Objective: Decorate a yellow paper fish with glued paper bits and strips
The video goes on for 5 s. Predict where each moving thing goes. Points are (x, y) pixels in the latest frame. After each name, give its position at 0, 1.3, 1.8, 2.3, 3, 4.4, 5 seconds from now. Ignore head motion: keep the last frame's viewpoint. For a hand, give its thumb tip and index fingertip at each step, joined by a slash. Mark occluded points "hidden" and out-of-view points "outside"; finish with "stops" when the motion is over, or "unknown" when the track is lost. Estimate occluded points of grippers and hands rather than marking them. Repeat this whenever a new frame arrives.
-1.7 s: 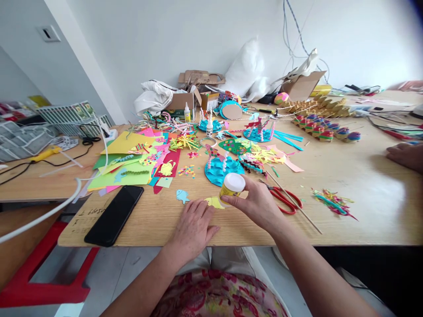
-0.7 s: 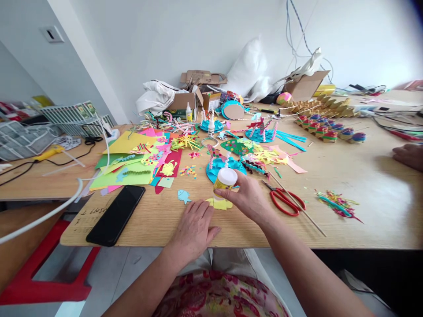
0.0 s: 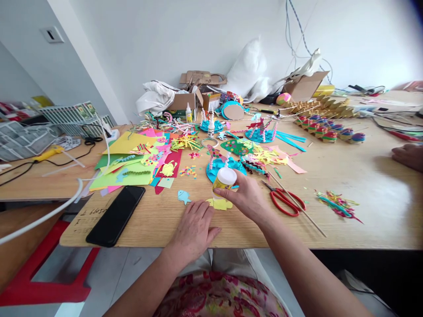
glue bottle with yellow label: (225, 182) (224, 182) (230, 182) (232, 182) (235, 182) (223, 187) (231, 188)
right hand: (215, 188)/(222, 183) (214, 188)/(221, 184) (220, 188)/(227, 182) (222, 187)/(228, 181) (225, 187)/(232, 183) (214, 194)/(221, 189) (221, 195)/(227, 189)

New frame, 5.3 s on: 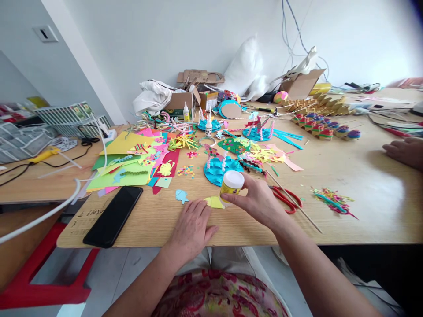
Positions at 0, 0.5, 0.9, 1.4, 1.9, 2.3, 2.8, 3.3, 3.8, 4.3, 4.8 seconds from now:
glue bottle with yellow label: (231, 187) (227, 184) (251, 180) (274, 177) (263, 187) (271, 194) (244, 143) (235, 126) (227, 131) stops
left hand: (215, 227)/(215, 214) (215, 227)/(214, 214) (214, 227)/(214, 212) (212, 223)/(214, 210) (245, 213)/(233, 186) (277, 207)/(261, 188) (281, 223)/(285, 206) (179, 186)/(182, 193) (166, 177)/(173, 178) (190, 167)/(194, 170) (195, 167)/(198, 169)
right hand: (221, 193)/(227, 189) (217, 192)/(222, 185) (243, 183)/(243, 177) (277, 173)/(274, 172) (266, 184)/(263, 182) (271, 214)/(268, 196) unknown

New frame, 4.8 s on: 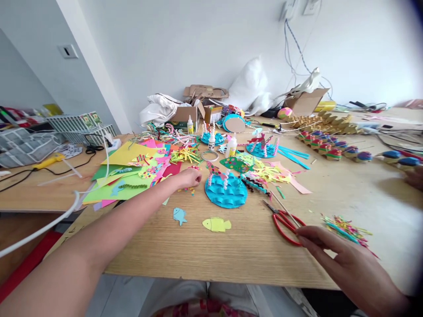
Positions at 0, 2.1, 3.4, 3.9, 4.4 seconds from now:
long wooden stick: (297, 225) hidden hidden hidden (291, 241)
left hand: (196, 183)/(199, 185) (192, 181)/(195, 182) (197, 183)/(199, 186) (194, 180)/(192, 180) (198, 199)/(194, 196)

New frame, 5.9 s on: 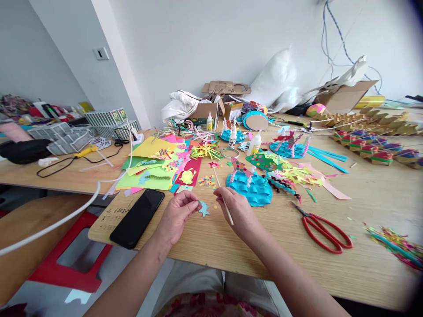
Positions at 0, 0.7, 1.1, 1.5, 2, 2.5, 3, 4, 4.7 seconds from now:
long wooden stick: (223, 196) (233, 208) (236, 210) (339, 253) (340, 246) (300, 230) (291, 226) (288, 217) (279, 217)
tiny green paper dot: hidden hidden (222, 213) (230, 218) hidden hidden hidden hidden hidden
left hand: (201, 203)/(197, 201) (220, 209)/(215, 207) (222, 213)/(224, 214) (227, 218)/(232, 223) (233, 217)/(236, 223) (232, 216)/(233, 220) stops
right hand: (221, 200)/(213, 197) (225, 210)/(221, 214) (229, 212)/(224, 214) (307, 239)/(290, 223) (312, 239)/(300, 237) (283, 225)/(275, 230) (274, 221)/(268, 228) (264, 215)/(261, 226) (262, 214)/(260, 225)

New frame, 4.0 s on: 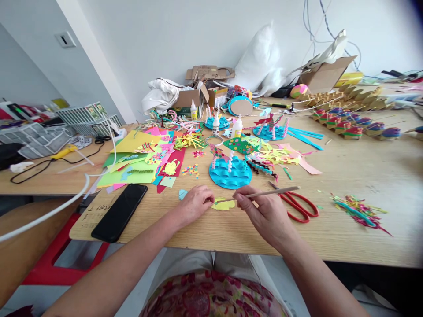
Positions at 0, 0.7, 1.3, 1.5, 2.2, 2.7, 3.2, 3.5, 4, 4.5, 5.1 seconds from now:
long wooden stick: (256, 195) (250, 196) (250, 195) (253, 194) (259, 201) (256, 201) (256, 201) (270, 199) (298, 215) (300, 217) (301, 218)
left hand: (211, 202)/(213, 205) (211, 201)/(213, 205) (211, 202)/(214, 206) (211, 202)/(214, 206) (210, 204)/(214, 207) (210, 203)/(214, 207) (210, 204)/(214, 208) (210, 204)/(214, 207) (182, 175)/(187, 173) (185, 172)/(190, 173) (182, 166)/(185, 167)
right hand: (235, 196)/(234, 206) (234, 195)/(234, 206) (235, 195)/(234, 205) (235, 194)/(234, 205) (240, 198)/(237, 207) (237, 199)/(236, 209) (238, 199)/(236, 209) (246, 196)/(242, 205) (272, 210)/(264, 209) (273, 212)/(265, 211) (273, 212)/(265, 212)

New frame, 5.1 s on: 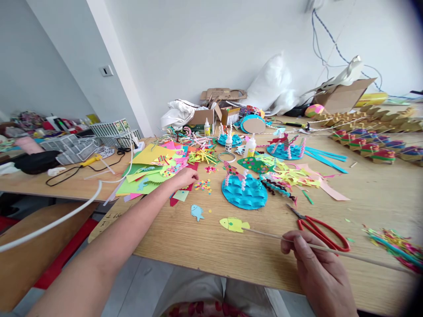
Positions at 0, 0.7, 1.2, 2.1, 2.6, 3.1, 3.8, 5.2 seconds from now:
left hand: (194, 180)/(197, 181) (199, 183)/(200, 186) (199, 181)/(200, 183) (199, 180)/(198, 182) (201, 184)/(202, 187) (193, 184)/(197, 187) (197, 181)/(198, 183) (207, 191)/(208, 194)

